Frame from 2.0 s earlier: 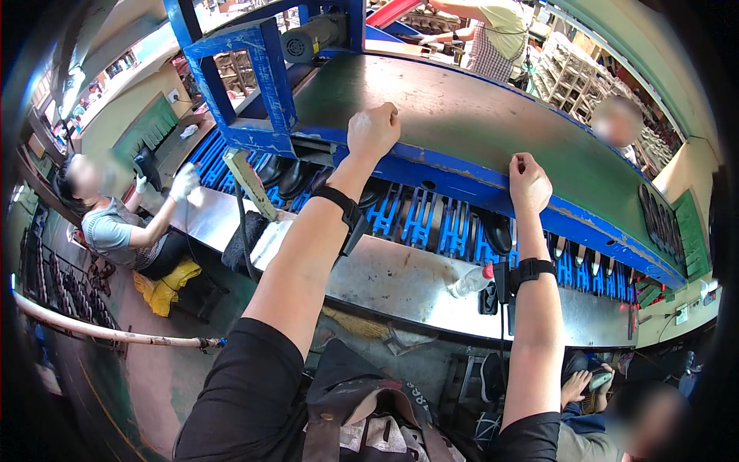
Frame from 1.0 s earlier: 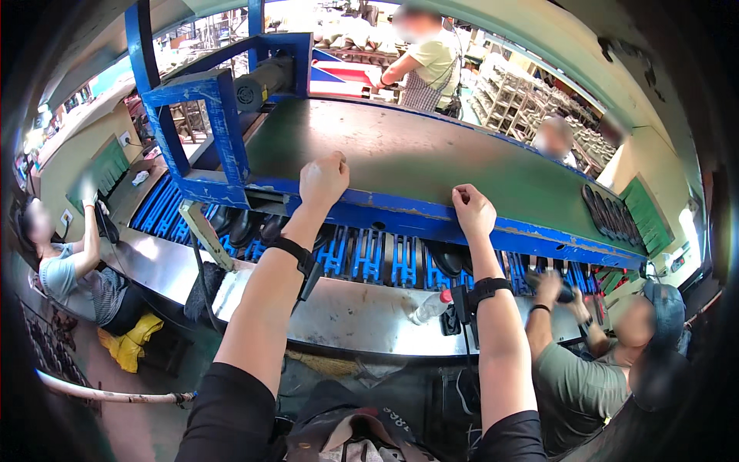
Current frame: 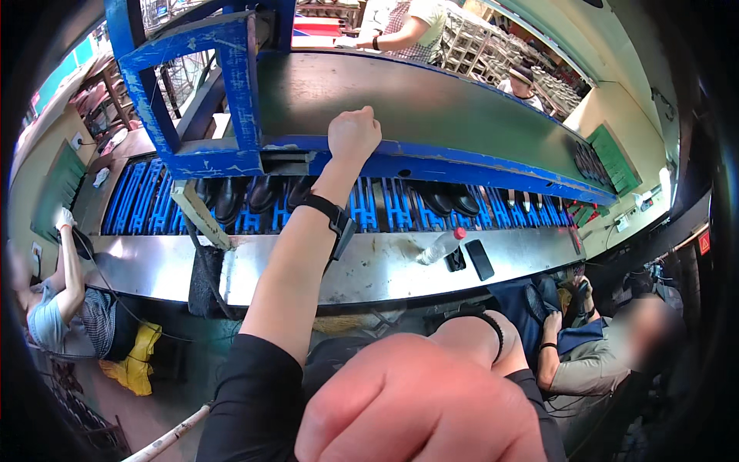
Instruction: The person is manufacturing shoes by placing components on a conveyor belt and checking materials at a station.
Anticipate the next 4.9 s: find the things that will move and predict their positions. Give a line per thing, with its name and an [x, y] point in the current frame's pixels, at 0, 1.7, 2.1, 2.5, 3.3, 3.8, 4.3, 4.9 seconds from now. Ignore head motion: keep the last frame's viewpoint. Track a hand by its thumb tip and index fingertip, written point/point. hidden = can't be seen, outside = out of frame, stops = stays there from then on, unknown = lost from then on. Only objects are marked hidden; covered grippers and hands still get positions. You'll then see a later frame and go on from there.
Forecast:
left hand: [373, 122]/[367, 123] [390, 122]/[386, 124] [383, 125]/[380, 126] [387, 124]/[383, 125] [386, 123]/[381, 124] [386, 121]/[380, 123] [384, 126]/[379, 126] [386, 124]/[383, 107]

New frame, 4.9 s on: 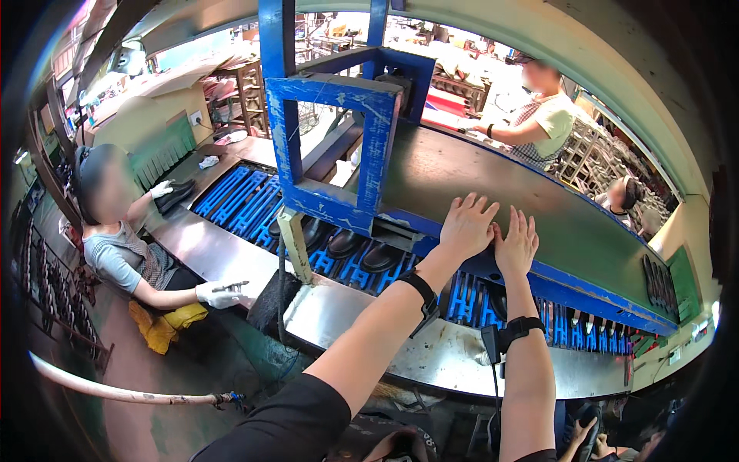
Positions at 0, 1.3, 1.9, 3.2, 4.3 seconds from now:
left hand: [490, 223]/[492, 207] [489, 226]/[482, 223] [493, 215]/[489, 204] [487, 224]/[479, 221] [489, 225]/[481, 223]
right hand: [497, 225]/[515, 208] [496, 225]/[504, 220] [498, 227]/[506, 219] [499, 228]/[503, 230] [504, 226]/[508, 228]

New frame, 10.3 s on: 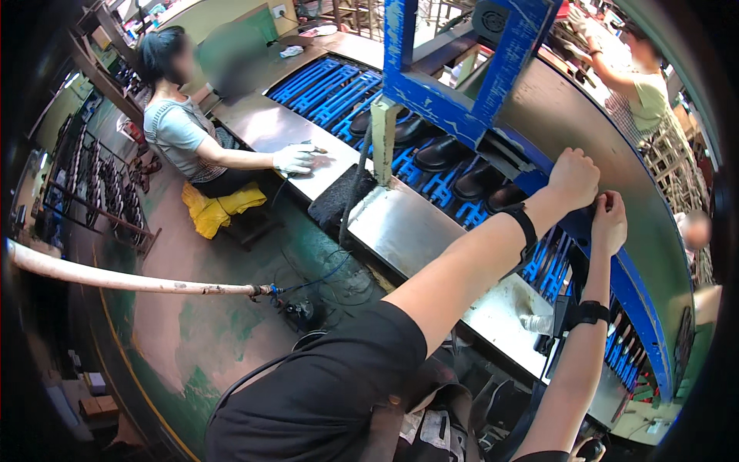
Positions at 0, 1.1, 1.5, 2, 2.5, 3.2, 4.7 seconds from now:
right hand: [604, 195]/[605, 197] [600, 196]/[600, 200] [599, 195]/[599, 199] [595, 196]/[597, 198] [596, 195]/[598, 191] [590, 189]/[591, 186] [593, 187]/[592, 181]

